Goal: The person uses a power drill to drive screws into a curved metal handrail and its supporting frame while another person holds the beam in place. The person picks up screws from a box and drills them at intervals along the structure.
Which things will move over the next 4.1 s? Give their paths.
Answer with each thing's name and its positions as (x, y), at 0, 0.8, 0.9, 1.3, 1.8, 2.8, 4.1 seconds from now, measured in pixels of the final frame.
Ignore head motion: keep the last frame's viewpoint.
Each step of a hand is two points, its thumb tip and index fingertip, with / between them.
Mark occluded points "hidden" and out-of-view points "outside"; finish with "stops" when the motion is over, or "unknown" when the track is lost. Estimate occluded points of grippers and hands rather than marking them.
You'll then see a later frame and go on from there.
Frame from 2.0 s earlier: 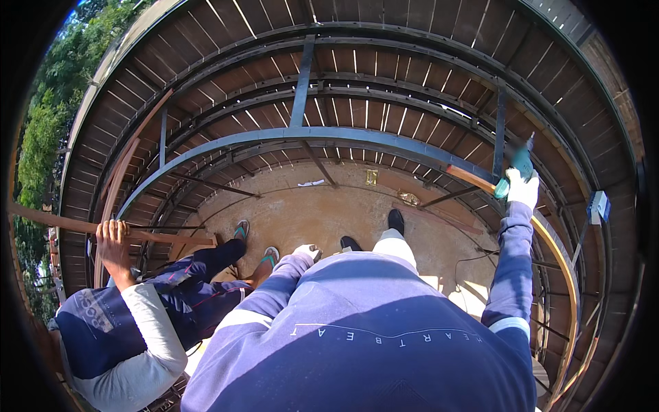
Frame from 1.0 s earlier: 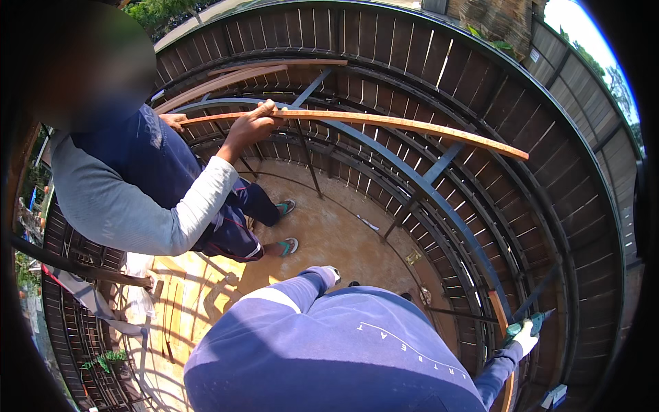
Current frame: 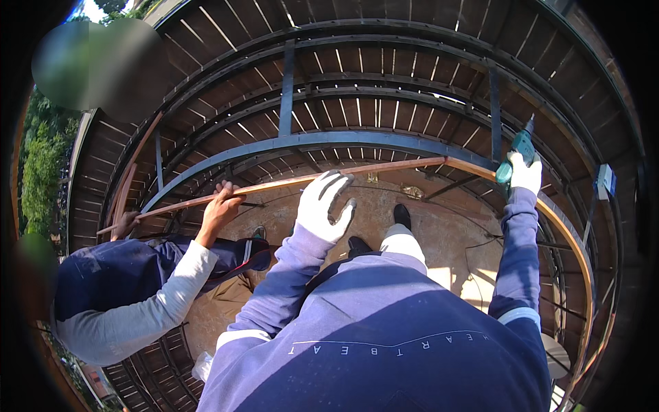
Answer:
teal power drill: (520, 150) (524, 155) (522, 155) (523, 156) (523, 158) (580, 254) (596, 259)
long reddish wooden strip: (263, 186) (279, 181) (275, 182) (260, 180) (298, 177) hidden hidden
left hand: (352, 204)/(349, 180) (372, 175)/(386, 139) (372, 173)/(386, 138) (382, 160)/(392, 136) (402, 178)/(401, 144) (559, 205)/(562, 195) (607, 187)/(614, 175)
right hand: (513, 152)/(530, 150) (516, 158)/(537, 161) (516, 157)/(536, 158) (517, 157)/(531, 157) (514, 165)/(536, 161) (574, 261)/(588, 251) (590, 263)/(601, 263)

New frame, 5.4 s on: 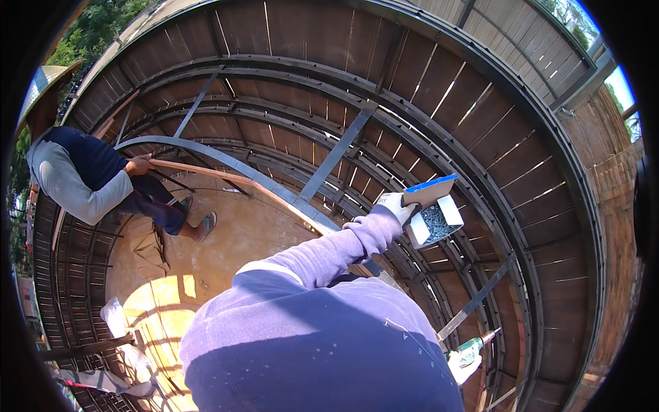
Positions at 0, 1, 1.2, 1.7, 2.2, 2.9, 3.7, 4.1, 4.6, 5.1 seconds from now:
teal power drill: (471, 348) (468, 356) (469, 356) (467, 356) (467, 357) (467, 359) hidden hidden hidden (442, 308)
blue and white cardboard screw box: (433, 218) (367, 110) (368, 108) (369, 112) (369, 110) stops
left hand: (415, 204)/(410, 198) (345, 105)/(335, 118) (342, 89)/(346, 106) (353, 104)/(349, 96) (360, 98)/(360, 91) (377, 115)/(377, 107) (379, 109)/(376, 103) (342, 155)/(341, 151) (319, 215)/(322, 216) (251, 188)/(252, 188)
right hand: (456, 352)/(481, 356) (463, 354)/(478, 358) (463, 354)/(478, 357) (462, 354)/(479, 357) (462, 354)/(479, 358) (463, 358)/(475, 360) (472, 341)/(490, 343) (473, 337)/(495, 336) (465, 323)/(488, 317) (426, 302)/(455, 295)

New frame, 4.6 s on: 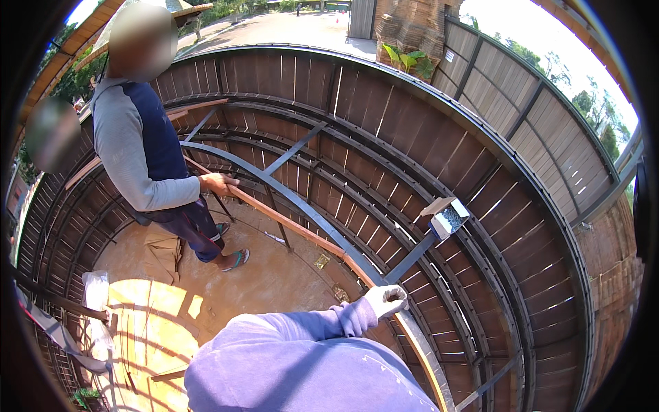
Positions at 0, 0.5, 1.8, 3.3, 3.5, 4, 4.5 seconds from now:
teal power drill: hidden (463, 387) (287, 290) (298, 290) (298, 292) (293, 299) (302, 300)
small metal screw: hidden hidden (281, 233) (316, 236) (324, 237) (331, 255) (339, 256)
left hand: (404, 301)/(405, 302) (353, 261)/(353, 261) (273, 221)/(282, 222) (317, 240)/(319, 243) (323, 240)/(325, 243) (331, 259)/(333, 261) (337, 260)/(340, 262)
right hand: (476, 401)/(495, 397) (453, 381)/(475, 378) (279, 309)/(298, 273) (273, 328)/(317, 299) (272, 314)/(317, 300) (268, 309)/(303, 309) (278, 311)/(313, 311)

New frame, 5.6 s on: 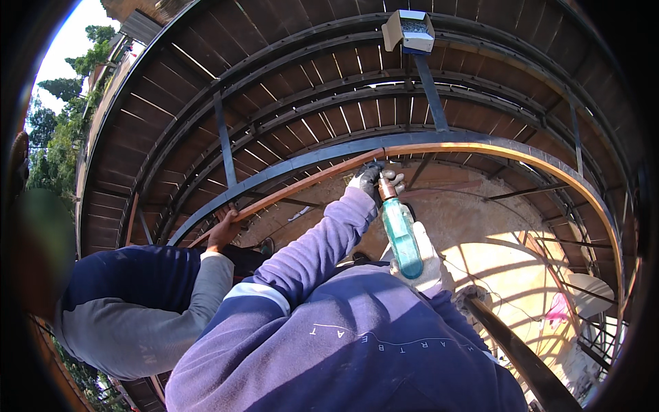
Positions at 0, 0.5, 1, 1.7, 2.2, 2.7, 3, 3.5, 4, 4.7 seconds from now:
long reddish wooden strip: (255, 207) (255, 207) (255, 207) (255, 207) (255, 207) (247, 197) (248, 195) (246, 196) (248, 195) (346, 163)
left hand: (379, 165)/(382, 163) (377, 166)/(381, 165) (377, 164)/(381, 163) (381, 185)/(392, 193) (383, 195)/(377, 199) (332, 166)/(326, 146) (330, 164)/(327, 146) (332, 168)/(327, 146) (338, 167)/(344, 133) (371, 110)/(367, 115)
right hand: (390, 265)/(417, 229) (388, 262)/(414, 227) (388, 262)/(415, 227) (387, 260)/(407, 228) (384, 258)/(408, 227) (381, 259)/(407, 228) (379, 257)/(406, 228) (380, 254)/(403, 228) stops

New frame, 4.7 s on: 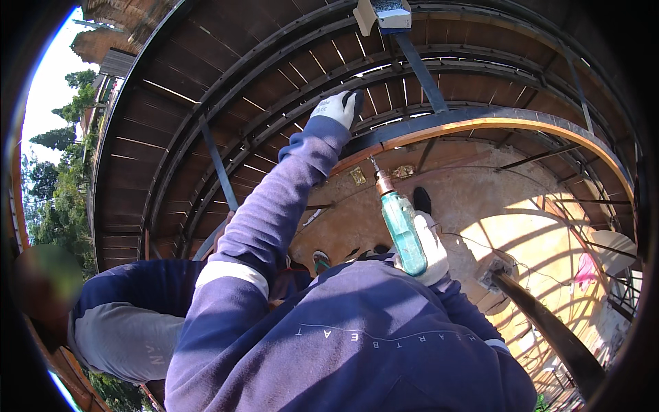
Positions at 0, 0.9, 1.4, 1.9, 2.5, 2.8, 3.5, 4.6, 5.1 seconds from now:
long reddish wooden strip: (345, 164) (374, 152) (371, 150) (371, 150) (291, 198) (250, 224) (253, 213) stops
left hand: (360, 103)/(357, 108) (385, 115)/(371, 129) (385, 92)/(376, 83) (398, 72)/(393, 59) (404, 87)/(397, 70) (408, 107)/(403, 85) (337, 164)/(328, 142) (334, 164)/(329, 144) (338, 168)/(327, 144)
right hand: (401, 254)/(420, 220) (402, 251)/(420, 220) (402, 252)/(414, 225) (404, 249)/(419, 219) (400, 252)/(415, 222) (399, 250)/(418, 218) (401, 255)/(420, 219) (396, 260)/(416, 220) (392, 264)/(417, 219)

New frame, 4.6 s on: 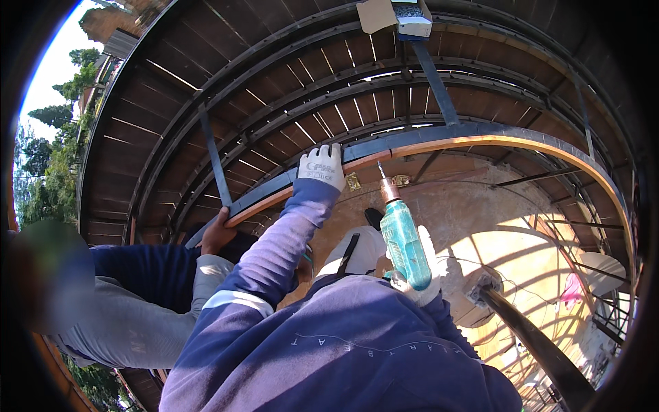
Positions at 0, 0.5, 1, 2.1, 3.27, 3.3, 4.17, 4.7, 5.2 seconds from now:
left hand: (337, 167)/(334, 146) (341, 172)/(332, 147) (349, 170)/(340, 144) stops
right hand: (394, 272)/(418, 233) (389, 276)/(419, 232) (392, 264)/(409, 235) (409, 256)/(414, 239) (394, 268)/(411, 240) (392, 268)/(411, 240) (391, 265)/(403, 242) (425, 240)/(401, 241) (419, 243)/(403, 239)

